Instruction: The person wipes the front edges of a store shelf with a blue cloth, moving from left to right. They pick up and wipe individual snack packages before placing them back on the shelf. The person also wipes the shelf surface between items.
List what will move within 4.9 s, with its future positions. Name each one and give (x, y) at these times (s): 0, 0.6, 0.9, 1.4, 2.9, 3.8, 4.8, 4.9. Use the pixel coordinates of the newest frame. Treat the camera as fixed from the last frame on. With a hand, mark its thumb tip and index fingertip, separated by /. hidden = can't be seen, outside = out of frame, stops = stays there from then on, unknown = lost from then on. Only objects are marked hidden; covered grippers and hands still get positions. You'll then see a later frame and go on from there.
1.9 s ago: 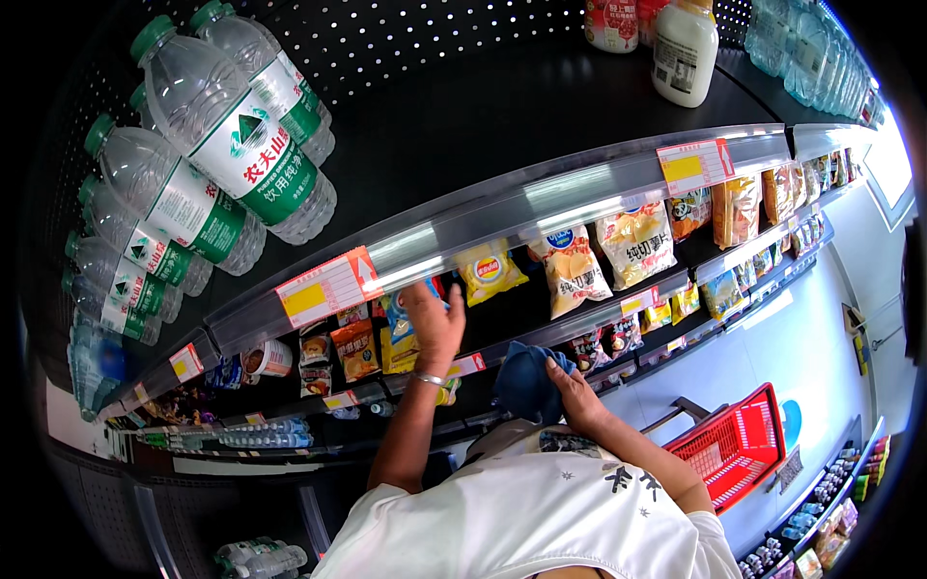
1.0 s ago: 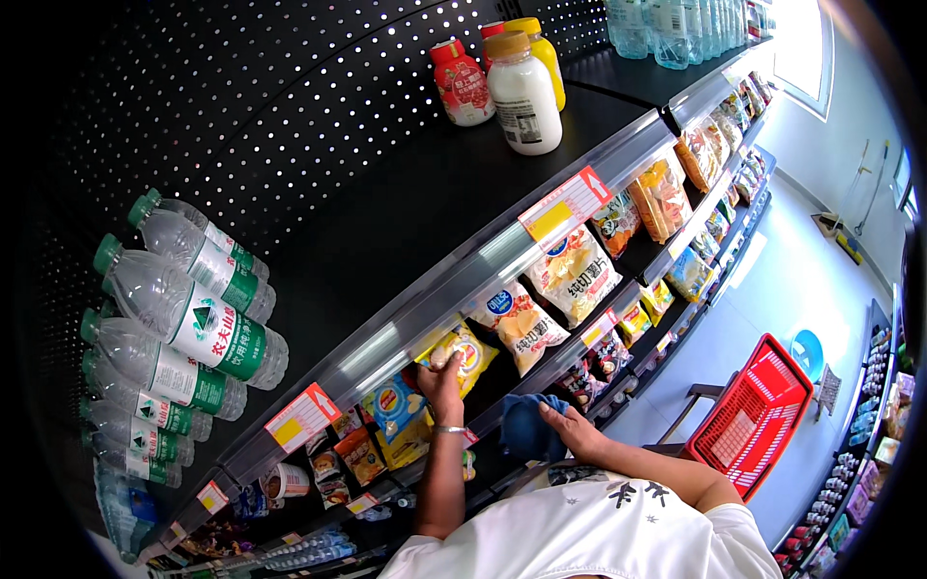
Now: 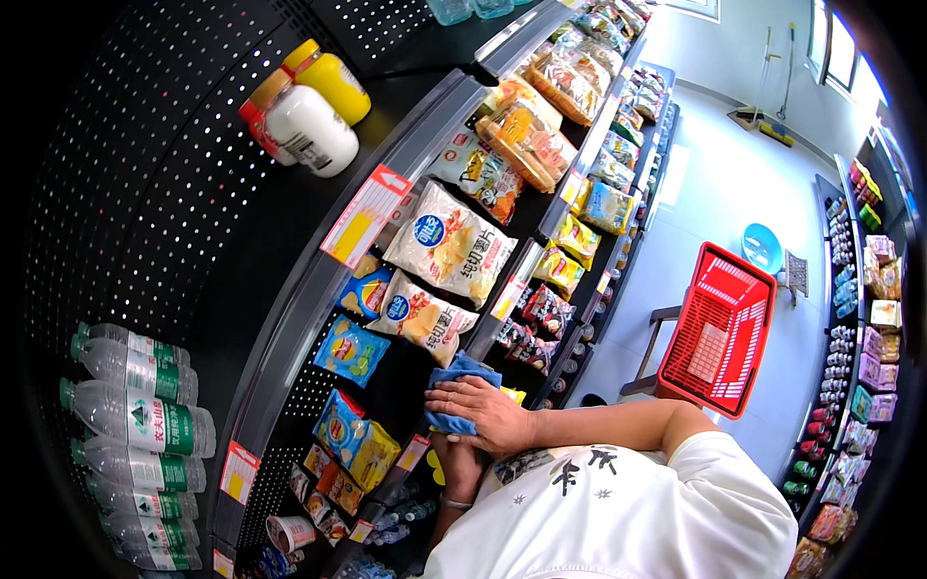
blue cleaning cloth: (461, 394) (454, 396) (454, 393) (469, 368) (475, 414) (475, 413) (416, 379) (425, 381)
small yellow Lay's chip bag: (505, 397) (426, 415) (441, 433) (435, 431) (368, 392) (362, 400) stops
small sky-blue and green chip bag: (350, 352) (350, 352) (350, 352) (350, 352) hidden (373, 352) (403, 400) (406, 401)
left hand: (466, 418)/(451, 399) (430, 408)/(431, 391) (446, 413)/(437, 394) (437, 414)/(436, 401) (373, 381)/(353, 381) (370, 353)/(347, 358) (426, 395)/(413, 379) (448, 403)/(433, 381)
right hand: (452, 440)/(431, 405) (462, 440)/(434, 400) (469, 433)/(439, 391) (473, 383)/(459, 365) (482, 390)/(475, 396) (482, 393)/(474, 401) (439, 409)/(424, 363) (439, 410)/(425, 364)

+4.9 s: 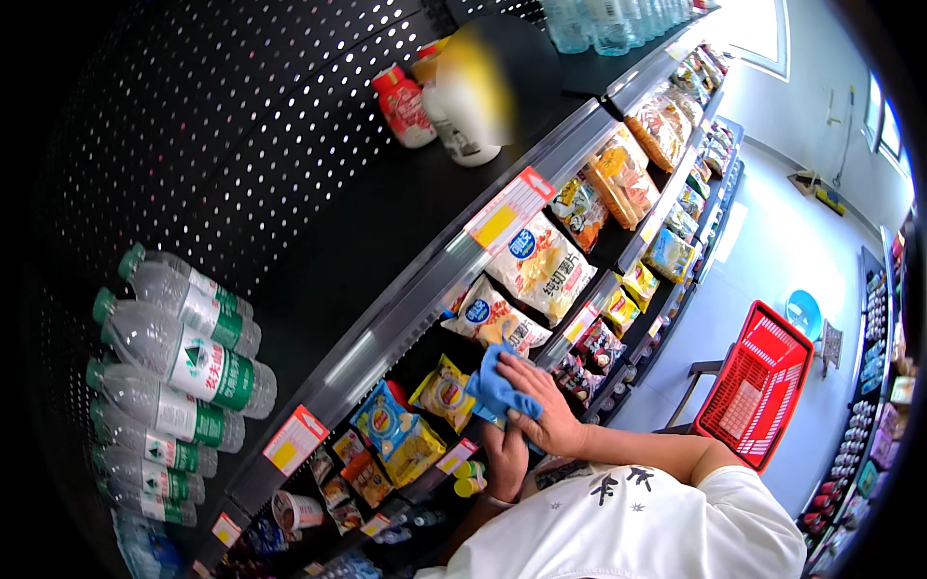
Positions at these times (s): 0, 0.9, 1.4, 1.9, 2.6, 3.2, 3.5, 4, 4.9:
blue cleaning cloth: (501, 384) (536, 419) (534, 431) (526, 436) (532, 434) (538, 433) (536, 440) (526, 440) (527, 442)
small yellow Lay's chip bag: (448, 394) (448, 394) (448, 394) (448, 394) (448, 394) (427, 377) (420, 390) (420, 375) (420, 375)
small sky-blue and green chip bag: (482, 400) (410, 360) (418, 352) stops
light blue Lay's chip bag: (381, 418) (381, 418) (381, 418) (381, 418) (381, 418) (381, 418) (381, 418) (391, 420) (455, 397)
left hand: (516, 410)/(505, 386) (388, 346)/(384, 341) (431, 363)/(392, 353) (465, 400)/(420, 374) (462, 371)/(437, 339) (471, 347)/(456, 338) (454, 361)/(438, 347) (383, 418)/(345, 430) (446, 404)/(405, 398)
right hand: (509, 414)/(504, 367) (543, 416)/(530, 415) (539, 426)/(531, 428) (533, 433)/(528, 436) (539, 433)/(534, 434) (545, 429)/(541, 431) (541, 435)/(535, 435) (530, 436)/(528, 441) (532, 441)/(530, 441)

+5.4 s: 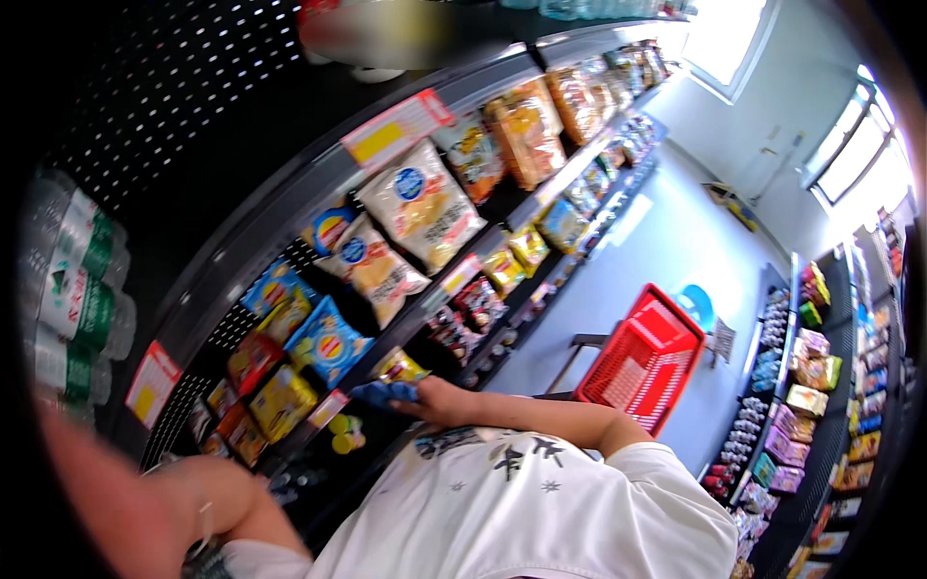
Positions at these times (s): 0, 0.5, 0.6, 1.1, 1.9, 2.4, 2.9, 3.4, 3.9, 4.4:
blue cleaning cloth: (384, 394) (380, 394) (380, 396) (381, 399) (433, 401) (464, 385) (440, 399) hidden hidden hidden
right hand: (398, 407)/(397, 399) (392, 409)/(398, 402) (389, 410)/(393, 403) (390, 418)/(387, 407) (445, 413)/(438, 404) (465, 397)/(455, 392) (476, 402)/(464, 398) (476, 388)/(465, 386) (420, 406)/(412, 406) (432, 386)/(424, 387)

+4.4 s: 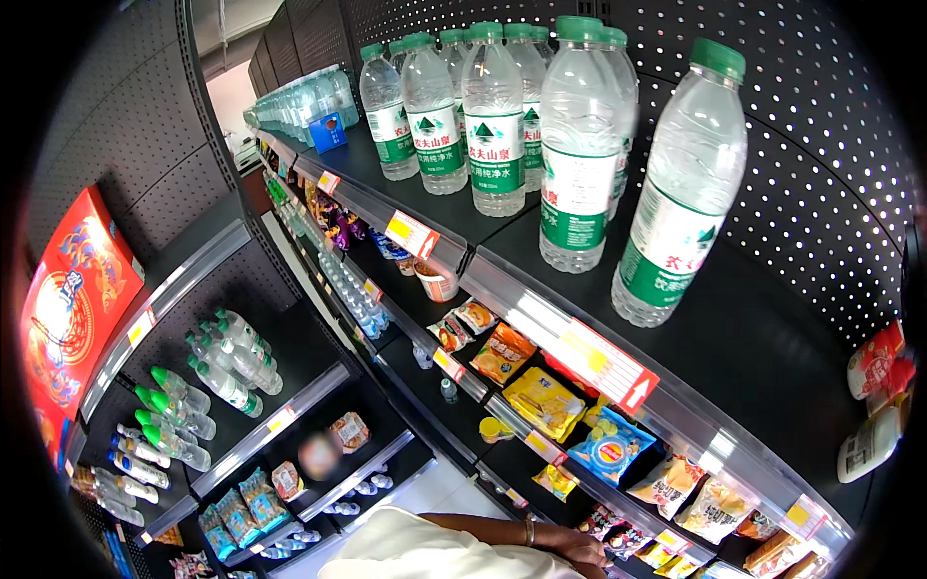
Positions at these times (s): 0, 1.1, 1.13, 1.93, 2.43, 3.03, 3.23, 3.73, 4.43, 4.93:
blue cleaning cloth: hidden hidden hidden hidden hidden hidden hidden (664, 529) (705, 524) (675, 516)
left hand: (608, 562)/(587, 568) outside outside (654, 573)/(644, 576) (668, 560)/(659, 559) (652, 556)/(642, 554) (657, 549)/(651, 547) (669, 474)/(668, 448) (665, 479)/(663, 453) (652, 526)/(656, 484)
right hand: (568, 528)/(565, 520) (555, 547)/(556, 536) (554, 546)/(554, 536) (594, 561)/(590, 551) (608, 553)/(603, 544) (600, 541)/(594, 534) (600, 541)/(596, 532) (679, 536)/(663, 534) (711, 532)/(711, 512) (643, 539)/(670, 505)

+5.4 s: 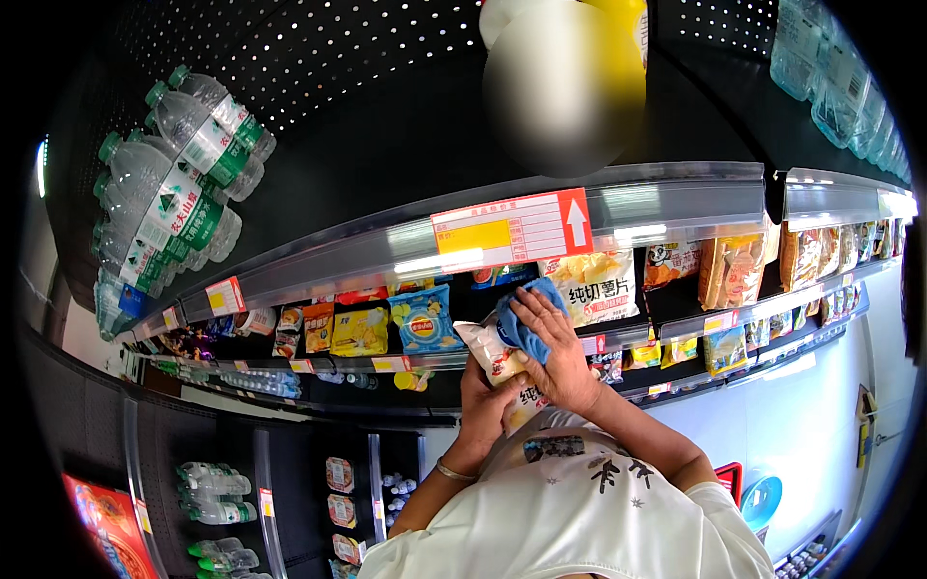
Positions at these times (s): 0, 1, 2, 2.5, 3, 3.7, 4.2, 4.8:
blue cleaning cloth: (529, 318) (508, 328) (496, 346) (501, 357) (529, 380) (525, 376) (506, 372) (503, 408)
white Copico chip bag: (507, 369) (510, 386) (500, 389) (445, 367) (442, 384) (420, 352) (466, 323) (508, 302)
left hand: (524, 374)/(503, 339) (519, 373)/(507, 337) (453, 350)/(482, 329) (390, 341)/(423, 318) (430, 337)/(464, 324) (467, 356)/(446, 330) (493, 359)/(441, 324) (471, 295)/(466, 280)
right hand: (518, 353)/(517, 304) (506, 381)/(488, 335) (514, 376)/(494, 333) (504, 378)/(490, 346) (507, 379)/(502, 366) (507, 385)/(502, 350) (513, 396)/(506, 346) (522, 417)/(502, 394)

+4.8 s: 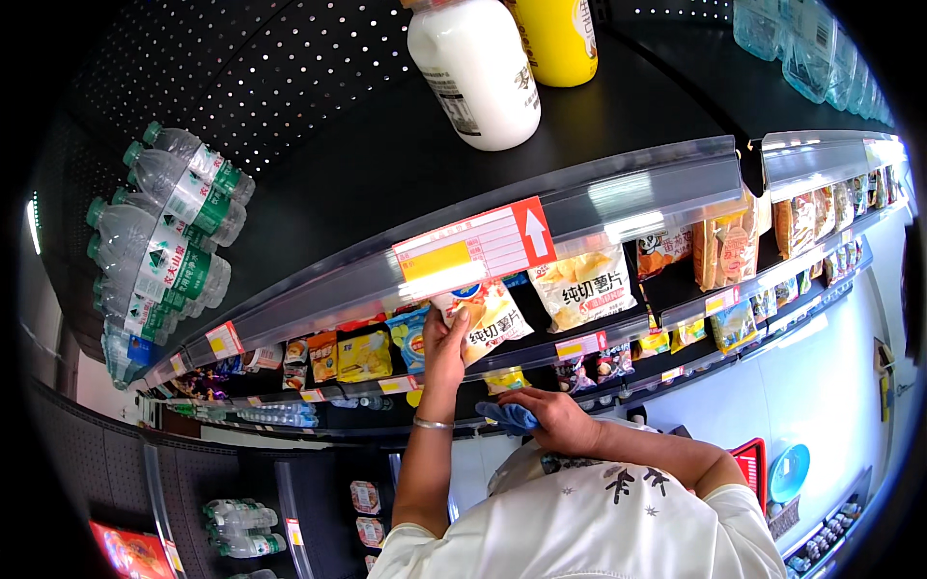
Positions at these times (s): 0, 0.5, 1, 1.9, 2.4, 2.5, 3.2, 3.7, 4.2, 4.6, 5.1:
blue cleaning cloth: (508, 417) (509, 420) (512, 416) (523, 403) (564, 360) (568, 357) (531, 370) (533, 342) (527, 379) (533, 345) (552, 374)
white Copico chip bag: (484, 318) (497, 317) (478, 296) stops
dark blue Lay's chip bag: hidden hidden hidden hidden (511, 372) (517, 371) (503, 352) (518, 391) (489, 350) (507, 376) (489, 365)
left hand: (464, 310)/(457, 295) (489, 306)/(468, 290) (469, 265)/(454, 252) (398, 259)/(382, 248) (486, 354)/(479, 335) (494, 380)/(494, 353) (517, 398)/(511, 368) (530, 405)/(523, 377) (474, 374)/(502, 356) (489, 379)/(502, 361) (479, 377)/(471, 349)
right hand: (529, 424)/(506, 404) (532, 427)/(507, 407) (535, 426)/(510, 403) (536, 413)/(523, 389) (542, 367)/(533, 351) (546, 367)/(538, 353) (512, 413)/(506, 356) (521, 375)/(522, 322) (508, 432)/(499, 370) (521, 383)/(523, 327) (534, 394)/(536, 358)

